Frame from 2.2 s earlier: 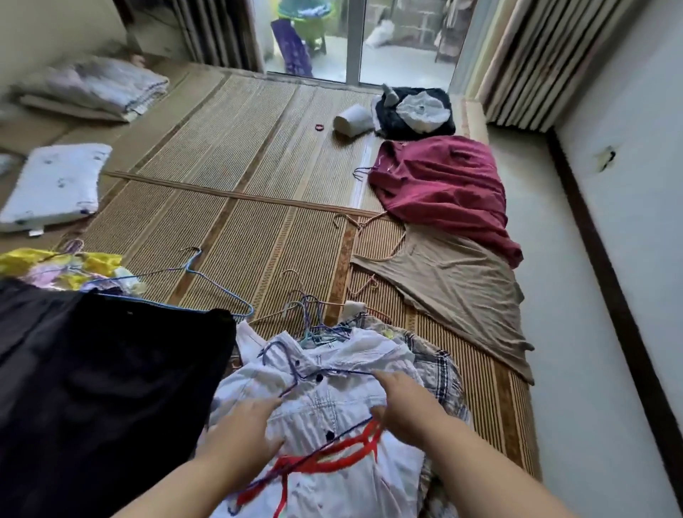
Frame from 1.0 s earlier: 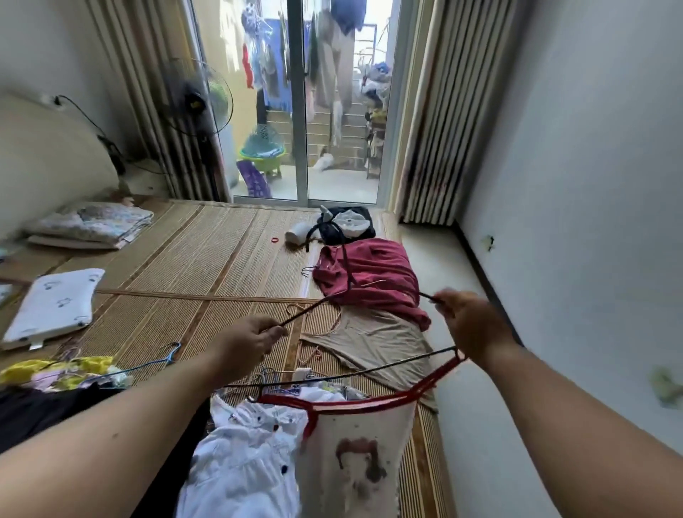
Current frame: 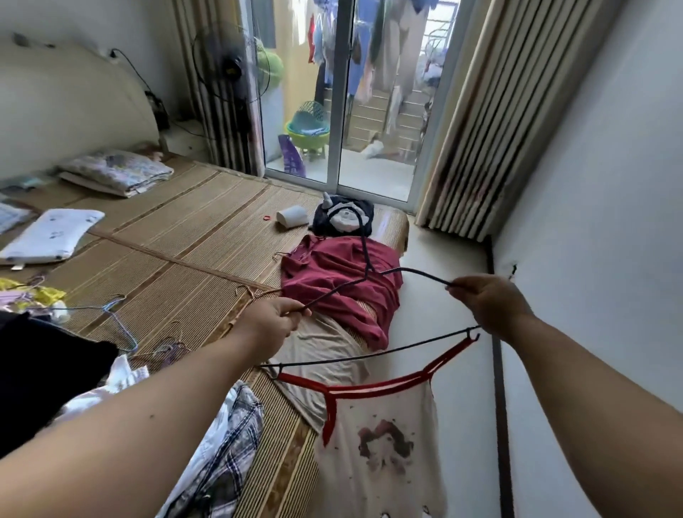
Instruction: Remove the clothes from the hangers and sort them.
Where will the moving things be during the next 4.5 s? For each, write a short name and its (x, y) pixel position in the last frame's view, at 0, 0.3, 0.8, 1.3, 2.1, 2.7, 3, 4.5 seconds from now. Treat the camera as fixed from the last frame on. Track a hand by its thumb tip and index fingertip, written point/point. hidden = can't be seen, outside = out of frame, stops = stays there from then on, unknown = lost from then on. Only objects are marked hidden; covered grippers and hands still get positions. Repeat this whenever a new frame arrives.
white camisole with red trim on purple hanger: (379, 443) (338, 373) (312, 337) (290, 341) (319, 359) stops
white button-up shirt on hanger: (192, 449) (192, 449) (192, 449) (192, 449) (192, 449) (192, 449) (192, 449) (226, 349)
left hand: (297, 316)/(310, 317) (277, 292)/(286, 293) (251, 299)/(256, 299) (233, 304)/(236, 305) (205, 326)/(196, 317) (109, 445)/(97, 426) (138, 449)/(118, 428) (177, 240)/(176, 249)
right hand: (447, 287)/(443, 285) (383, 262)/(380, 261) (326, 271)/(326, 273) (295, 276)/(295, 280) (225, 316)/(210, 303) (168, 399)/(170, 374) (171, 388)/(182, 366) (273, 211)/(270, 211)

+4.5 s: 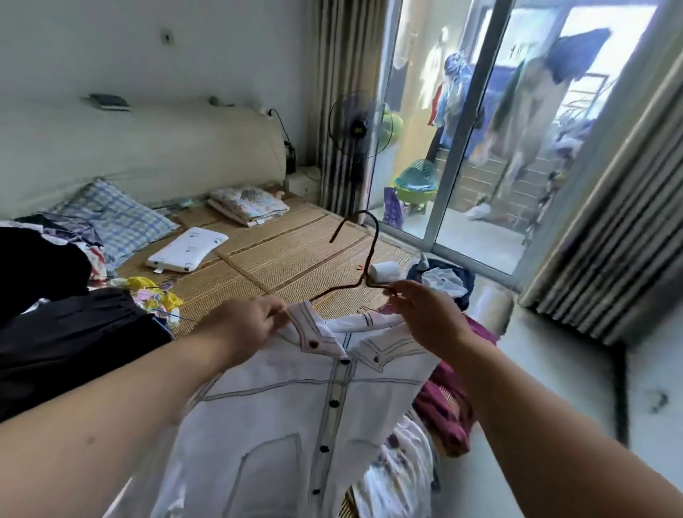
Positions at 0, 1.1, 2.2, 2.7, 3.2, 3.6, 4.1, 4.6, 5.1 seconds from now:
white button-up shirt on hanger: (304, 427) (574, 340) (412, 326) (409, 343) stops
pale pants with yellow cartoon print on hanger: hidden hidden hidden outside outside outside outside outside (187, 514)
left hand: (292, 310)/(288, 318) (512, 287)/(512, 291) (384, 315)/(384, 318) (394, 291)/(380, 280) (386, 311)/(366, 293) (333, 396)/(306, 372) (289, 430)/(267, 405) (230, 455)/(212, 438) (206, 501)/(194, 479)
right hand: (389, 296)/(384, 293) (561, 260)/(557, 261) (398, 295)/(392, 296) (404, 290)/(391, 280) (400, 296)/(382, 281) (369, 381)/(344, 362) (323, 403)/(306, 384) (269, 409)/(261, 393) (258, 427)/(259, 428)

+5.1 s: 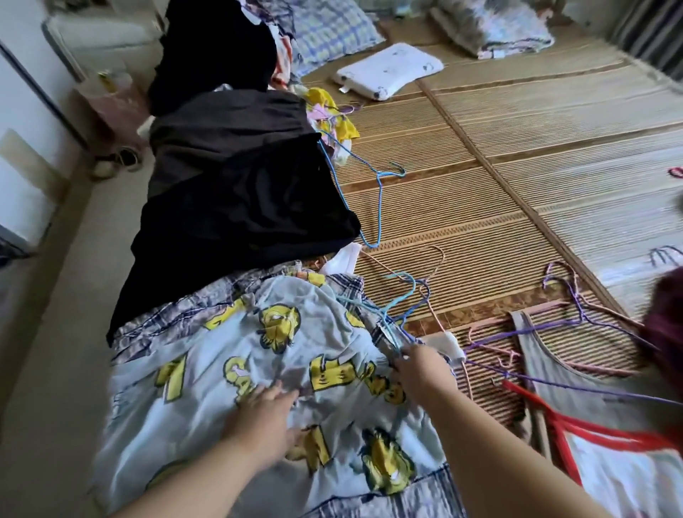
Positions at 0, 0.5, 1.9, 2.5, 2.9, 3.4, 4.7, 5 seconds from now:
pale pants with yellow cartoon print on hanger: (288, 390) (320, 374) hidden outside outside (157, 112) (277, 194) (277, 194)
left hand: (300, 421)/(297, 377) (248, 303)/(252, 214) unknown
right hand: (404, 363)/(403, 362) (486, 396)/(452, 372) unknown

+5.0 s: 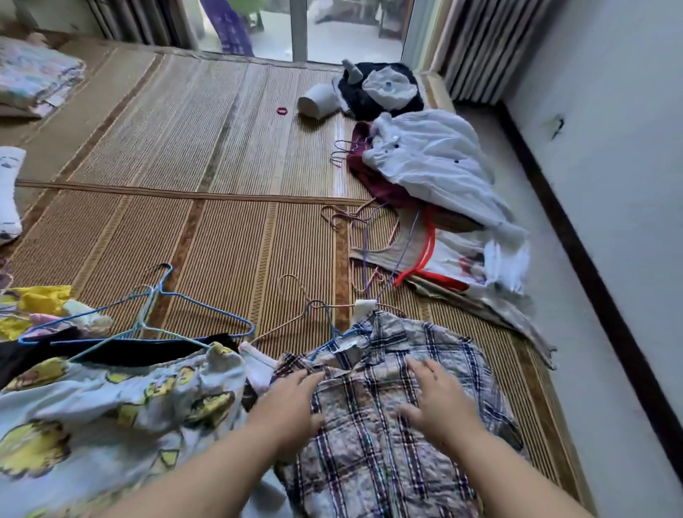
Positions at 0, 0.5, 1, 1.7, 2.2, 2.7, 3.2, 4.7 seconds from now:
plaid shirt on blue hanger: (390, 427) (380, 401) (415, 416) (443, 506) outside hidden outside (578, 83)
left hand: (325, 410)/(322, 364) (300, 373)/(279, 342) (313, 398)/(331, 384) (355, 416)/(379, 404) (555, 467)/outside unknown
right hand: (395, 400)/(406, 352) (394, 330)/(388, 302) (425, 351)/(419, 350) (417, 379)/(406, 376) outside unknown

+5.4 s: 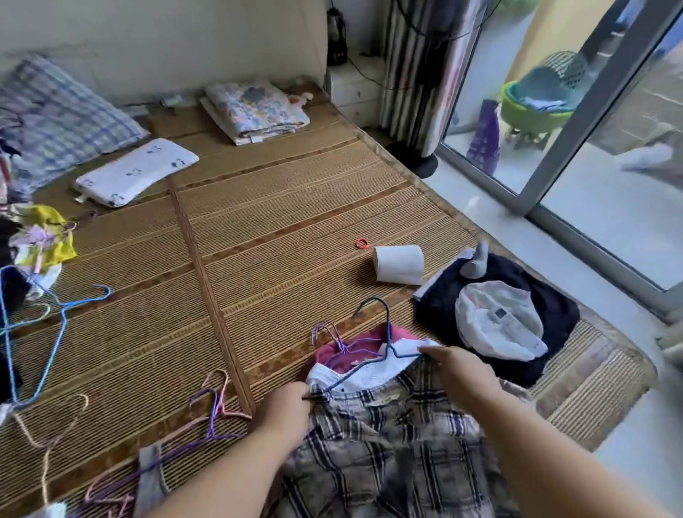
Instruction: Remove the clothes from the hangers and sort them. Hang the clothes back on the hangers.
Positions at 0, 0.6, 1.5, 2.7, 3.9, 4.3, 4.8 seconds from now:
plaid shirt on blue hanger: (390, 459) (282, 453) stops
beige tank top on pink hanger: (152, 475) (152, 475) (152, 475) outside hidden outside outside
left hand: (306, 400)/(311, 403) (332, 394)/(326, 358) outside/(135, 492) outside unknown
right hand: (437, 361)/(414, 341) (408, 408)/(385, 366) (190, 513)/(211, 452) outside unknown

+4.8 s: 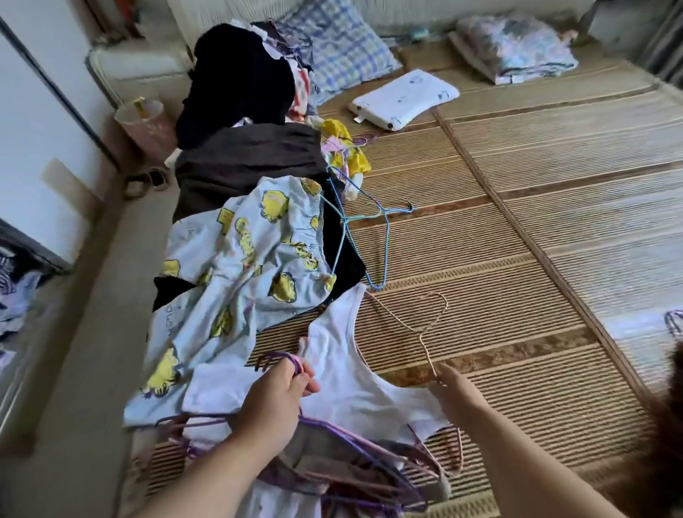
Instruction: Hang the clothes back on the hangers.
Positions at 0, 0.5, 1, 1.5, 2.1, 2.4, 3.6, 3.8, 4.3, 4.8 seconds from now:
white camisole with red trim on purple hanger: (283, 500) outside hidden hidden hidden hidden hidden hidden hidden hidden
beige tank top on pink hanger: (331, 465) (339, 486) outside hidden hidden hidden hidden hidden hidden hidden
white tank top on peach hanger: (336, 390) (357, 396) (331, 390) hidden hidden hidden hidden hidden hidden hidden
left hand: (299, 375)/(311, 381) (313, 385)/(327, 395) (262, 315)/(287, 379) unknown
right hand: (432, 387)/(427, 379) (462, 407)/(442, 391) (516, 327)/(492, 308) unknown

